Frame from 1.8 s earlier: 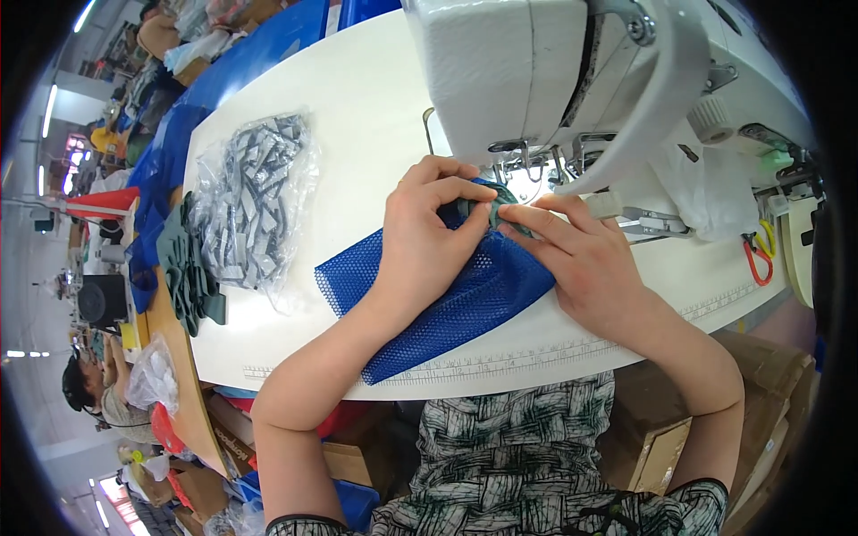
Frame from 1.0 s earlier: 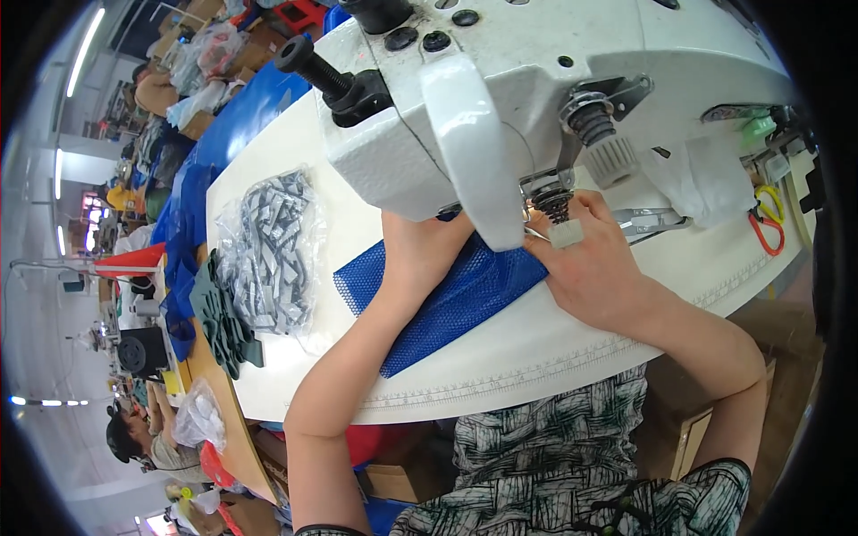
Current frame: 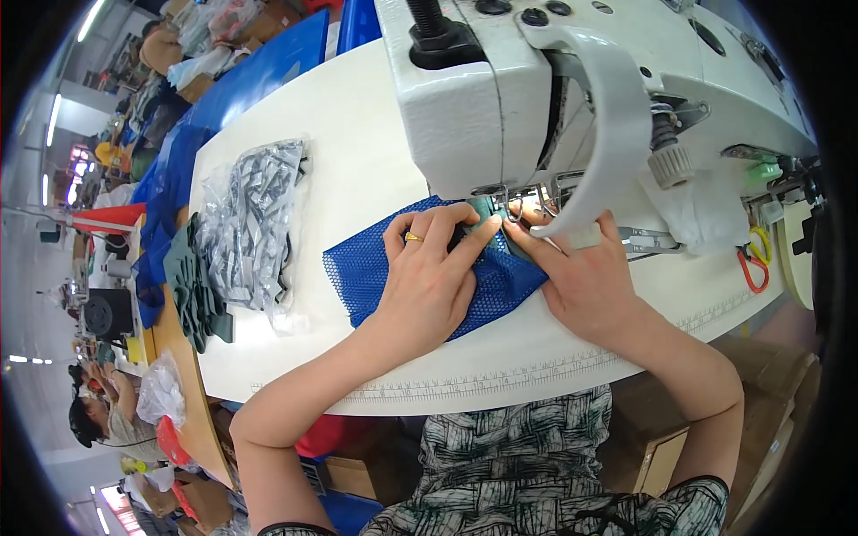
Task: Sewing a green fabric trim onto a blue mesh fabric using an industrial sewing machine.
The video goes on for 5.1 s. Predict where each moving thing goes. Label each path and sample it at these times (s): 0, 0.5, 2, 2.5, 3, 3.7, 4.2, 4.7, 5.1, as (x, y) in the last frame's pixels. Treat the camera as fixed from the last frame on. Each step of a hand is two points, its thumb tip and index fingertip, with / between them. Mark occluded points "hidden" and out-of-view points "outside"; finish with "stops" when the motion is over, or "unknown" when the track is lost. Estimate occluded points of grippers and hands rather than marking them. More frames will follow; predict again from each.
blue mesh fabric: (426, 268) (430, 262) (409, 252) (403, 255) stops
green fabric trim: (488, 214) (484, 214) (504, 231) (496, 220) (500, 235) (492, 230) (488, 219) stops
left hand: (460, 268)/(488, 223) (467, 255)/(491, 222) (502, 283)/(478, 296) (516, 248)/(501, 262) (505, 245)/(496, 264) (508, 260)/(489, 278) (514, 251)/(505, 257) (510, 253)/(500, 265) (512, 251)/(502, 264)
right hand: (545, 272)/(510, 227) (547, 272)/(533, 245) (537, 291)/(530, 281) (528, 292)/(523, 282) (527, 303)/(517, 288) (538, 271)/(527, 239) (539, 273)/(525, 238) (540, 271)/(526, 231) (540, 271)/(512, 225)

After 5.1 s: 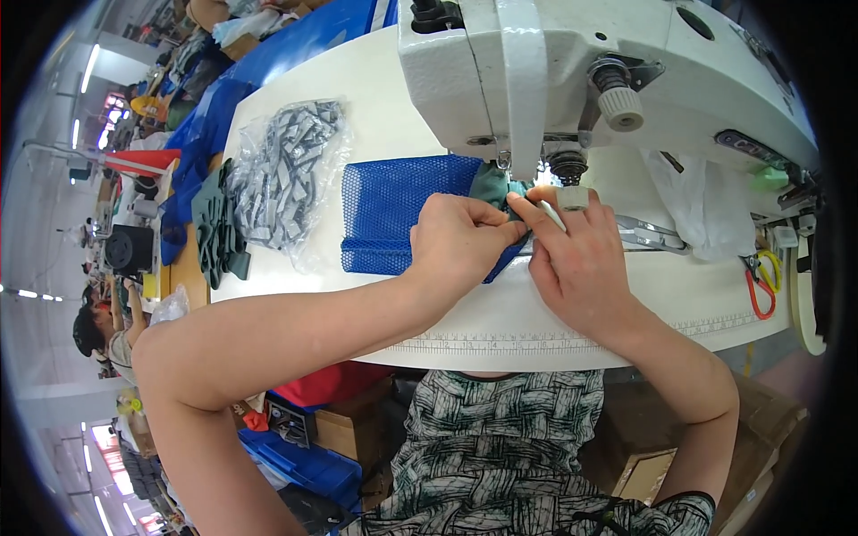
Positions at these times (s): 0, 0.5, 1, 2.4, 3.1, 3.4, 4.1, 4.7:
green fabric trim: (497, 190) (511, 197) (515, 202) (520, 207) (516, 210) (512, 202) (509, 201) (505, 198)
left hand: (520, 224)/(509, 236) (515, 245)/(515, 231) (504, 238)/(515, 218) (486, 291)/(509, 275) (506, 258)/(495, 244) (522, 229)/(511, 232) (513, 229)/(499, 236) (511, 220)/(501, 231)
right hand: (544, 247)/(521, 197) (546, 259)/(519, 216) (541, 276)/(518, 248) (538, 274)/(522, 236) (532, 272)/(530, 266) (523, 268)/(527, 265) (523, 273)/(514, 251) (540, 253)/(526, 217)

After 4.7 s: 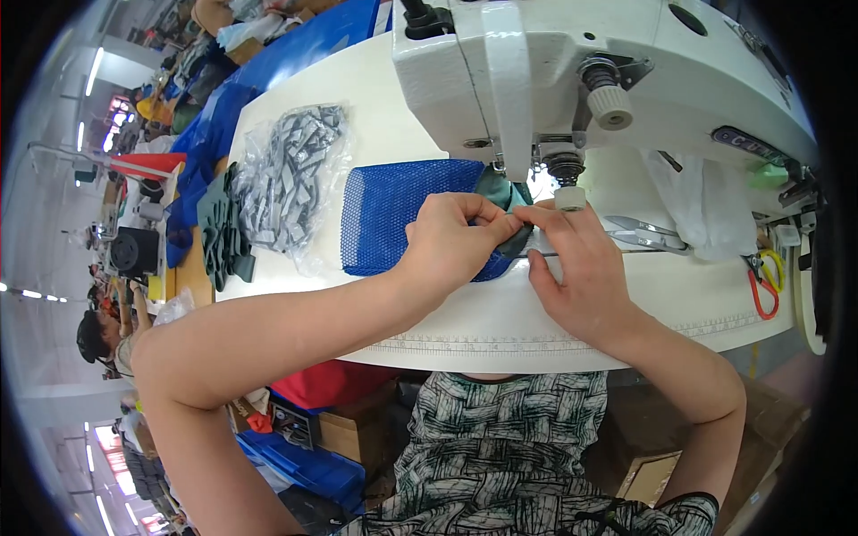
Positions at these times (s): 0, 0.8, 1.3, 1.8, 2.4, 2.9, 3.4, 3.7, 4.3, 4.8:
blue mesh fabric: (413, 218) (411, 213) (424, 221) (432, 225) (436, 218) (419, 222) (426, 228) (427, 225) (434, 226) (436, 226)
green fabric trim: (507, 201) (507, 197) (522, 221) (522, 203) (516, 193) (520, 211) (520, 230) (516, 229) (520, 216) (523, 215)
left hand: (513, 223)/(503, 234) (505, 243)/(496, 242) (505, 239)/(506, 230) (503, 227)/(511, 207) (495, 212)/(510, 197) (491, 292)/(499, 281) (493, 295)/(507, 260) (490, 297)/(495, 279) (504, 287)/(512, 226) (507, 291)/(508, 231)
right hand: (541, 256)/(527, 220) (542, 265)/(514, 229) (553, 259)/(536, 213) (549, 269)/(524, 229) (552, 262)/(525, 222) (537, 280)/(523, 242) (531, 292)/(532, 279) (532, 296)/(533, 278) (532, 292)/(520, 258) (545, 282)/(531, 243)

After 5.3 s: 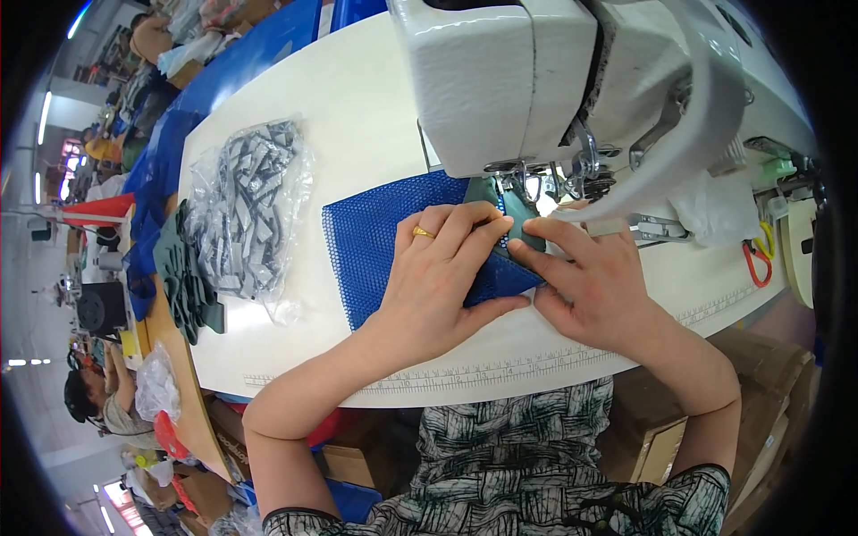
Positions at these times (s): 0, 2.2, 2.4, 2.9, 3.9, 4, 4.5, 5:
blue mesh fabric: (420, 247) (415, 231) (412, 232) (412, 233) (408, 233) (409, 231) (411, 224) (406, 235)
left hand: (513, 302)/(510, 223) (486, 276)/(493, 257) (496, 279)/(500, 257) (485, 279)/(499, 274) (489, 277)/(500, 270) (496, 275)/(499, 264) (485, 265)/(489, 250) (501, 289)/(500, 273)
right hand: (546, 285)/(524, 248) (539, 276)/(534, 256) (537, 276)/(526, 244) (534, 250)/(528, 228) (548, 258)/(546, 253) (556, 227)/(554, 222) (541, 235)/(517, 225) (548, 279)/(542, 267)

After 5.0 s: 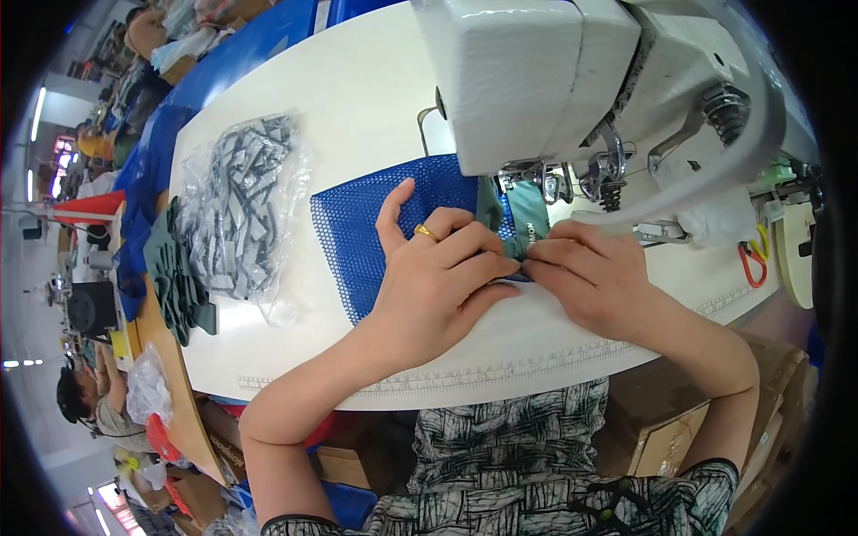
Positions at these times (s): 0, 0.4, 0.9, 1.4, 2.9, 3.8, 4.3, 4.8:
blue mesh fabric: (405, 234) (411, 229) (407, 233) (411, 232) (415, 222) (414, 222) (412, 221) (409, 209)
left hand: (501, 290)/(501, 273) (467, 261)/(494, 255) (460, 272)/(492, 263) (460, 280)/(496, 256) (448, 264)/(501, 234) (447, 260)/(491, 247) (448, 262)/(500, 238) (449, 246)/(496, 216)
right hand: (547, 280)/(542, 268) (536, 282)/(535, 272) (536, 283)/(540, 274) (534, 279)/(538, 268) (540, 270)/(540, 247) (542, 265)/(530, 242) (544, 261)/(537, 248) (543, 254)/(534, 235)

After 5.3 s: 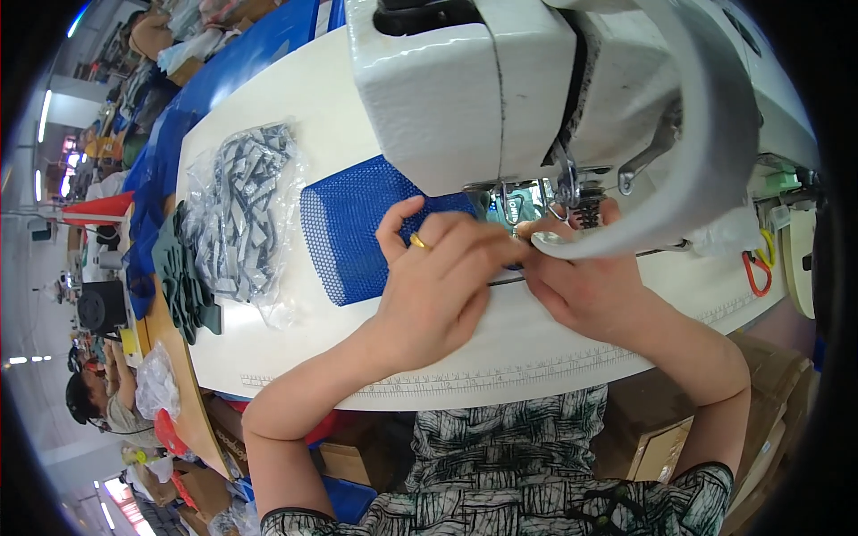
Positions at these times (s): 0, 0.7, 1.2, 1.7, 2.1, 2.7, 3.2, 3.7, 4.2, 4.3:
blue mesh fabric: (395, 228) (401, 218) (395, 243) (398, 254) (406, 250) stops
green fabric trim: (509, 212) (501, 215) (506, 237) (504, 237) (505, 234) (511, 246) stops
left hand: (479, 283)/(515, 268) (445, 256)/(487, 235) (495, 341)/(520, 322) (501, 341)/(501, 320) (462, 290)/(484, 267) (499, 317)/(487, 301) (502, 318)/(497, 305) stops
right hand: (532, 270)/(516, 244) (541, 270)/(524, 248) (538, 288)/(536, 275) (531, 290)/(531, 282) (543, 291)/(542, 289) (540, 302)/(535, 298) (523, 270)/(518, 259) (520, 260)/(525, 249) (529, 246)/(533, 229) (530, 253)/(527, 238)

